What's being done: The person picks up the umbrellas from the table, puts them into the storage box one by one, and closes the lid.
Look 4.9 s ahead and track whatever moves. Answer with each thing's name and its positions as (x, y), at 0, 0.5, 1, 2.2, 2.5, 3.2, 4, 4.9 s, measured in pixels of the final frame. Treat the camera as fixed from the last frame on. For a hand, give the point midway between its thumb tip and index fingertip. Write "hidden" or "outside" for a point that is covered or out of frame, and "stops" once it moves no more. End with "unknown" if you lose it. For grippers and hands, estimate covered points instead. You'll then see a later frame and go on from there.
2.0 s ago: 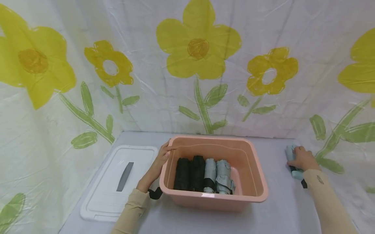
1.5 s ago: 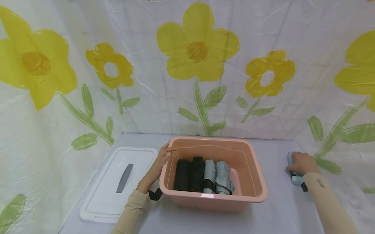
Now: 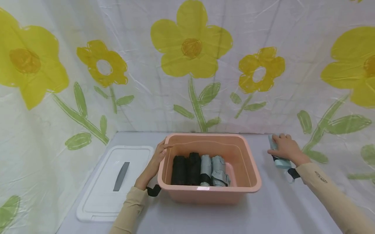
light blue folded umbrella: (278, 151) (274, 149) (269, 148) (251, 149) (244, 153) (236, 157) (231, 164) (230, 169)
right hand: (269, 147) (265, 145) (261, 143) (240, 143) (234, 148) (225, 149) (222, 158) (223, 165)

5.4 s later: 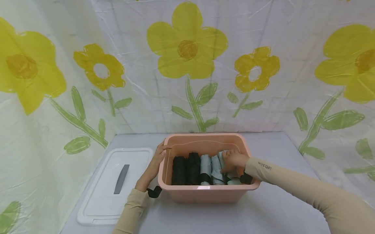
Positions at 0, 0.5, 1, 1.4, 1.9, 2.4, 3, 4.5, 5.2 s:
white lid with gray handle: (120, 183) (120, 183) (120, 183) (120, 183) (120, 183) (120, 183) (120, 183) (119, 182) (121, 173)
left hand: (166, 150) (166, 150) (166, 150) (165, 147) (159, 151) (150, 155) (131, 165) (121, 173) (121, 165)
right hand: (222, 167) (222, 166) (221, 165) (222, 163) (224, 157) (230, 152) (235, 146) stops

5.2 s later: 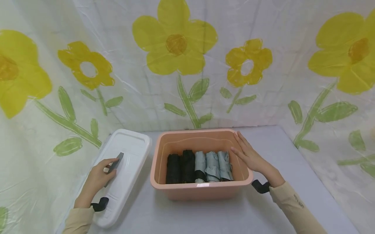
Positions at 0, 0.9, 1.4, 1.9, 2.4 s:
white lid with gray handle: (113, 174) (128, 164) (139, 163) (159, 160) (179, 157)
left hand: (113, 165) (125, 159) (140, 157) (159, 154) (180, 153)

